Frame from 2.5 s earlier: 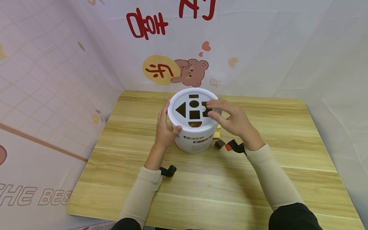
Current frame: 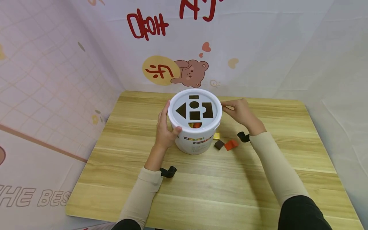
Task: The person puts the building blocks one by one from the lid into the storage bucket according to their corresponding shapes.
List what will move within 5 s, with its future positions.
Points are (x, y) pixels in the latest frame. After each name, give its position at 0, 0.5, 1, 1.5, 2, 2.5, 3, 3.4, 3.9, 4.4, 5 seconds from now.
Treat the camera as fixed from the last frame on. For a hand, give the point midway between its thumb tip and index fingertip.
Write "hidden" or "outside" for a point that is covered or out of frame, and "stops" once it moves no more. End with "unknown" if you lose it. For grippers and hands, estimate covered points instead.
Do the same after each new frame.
yellow rectangular block: hidden (216, 87) (199, 87) (193, 97) hidden hidden hidden hidden hidden hidden hidden
yellow rectangular block: (216, 136) (216, 136) (216, 136) (216, 136) (216, 136) (216, 136) (215, 138) (217, 135) (218, 133) (222, 122) (219, 99)
right hand: (221, 106) (218, 86) (199, 87) (193, 95) (220, 88) (216, 123) (214, 135) (213, 139) (214, 136) (219, 124) (219, 99)

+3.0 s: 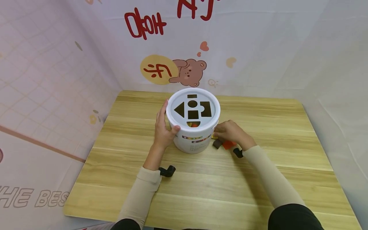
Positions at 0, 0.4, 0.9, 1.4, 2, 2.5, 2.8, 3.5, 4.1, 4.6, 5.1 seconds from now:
yellow rectangular block: (214, 137) (215, 134) (217, 131) (221, 121) (217, 98) (209, 85) (199, 85) (190, 93) hidden hidden hidden
right hand: (213, 134) (212, 138) (212, 135) (218, 123) (218, 98) (209, 85) (200, 85) (189, 92) (199, 88) (228, 118) (230, 145)

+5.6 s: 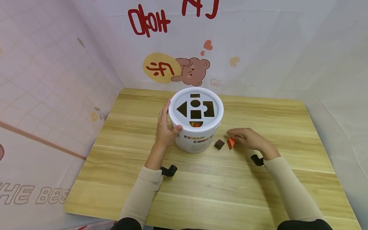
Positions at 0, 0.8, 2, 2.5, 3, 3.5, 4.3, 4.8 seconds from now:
orange triangular block: (231, 142) (234, 138) (218, 89) (189, 97) (181, 106) hidden hidden hidden
right hand: (231, 137) (234, 139) (219, 91) (190, 99) (182, 108) (204, 98) (221, 145) (225, 140)

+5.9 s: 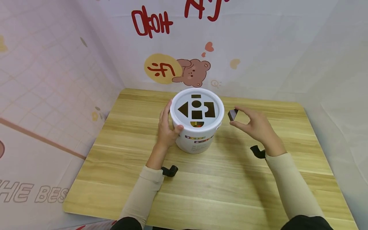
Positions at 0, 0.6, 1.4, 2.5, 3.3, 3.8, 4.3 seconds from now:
dark brown triangular block: (233, 114) (226, 92) (197, 100) (184, 108) hidden hidden hidden
right hand: (234, 116) (227, 94) (199, 102) (185, 111) (215, 104) (221, 108) (221, 108)

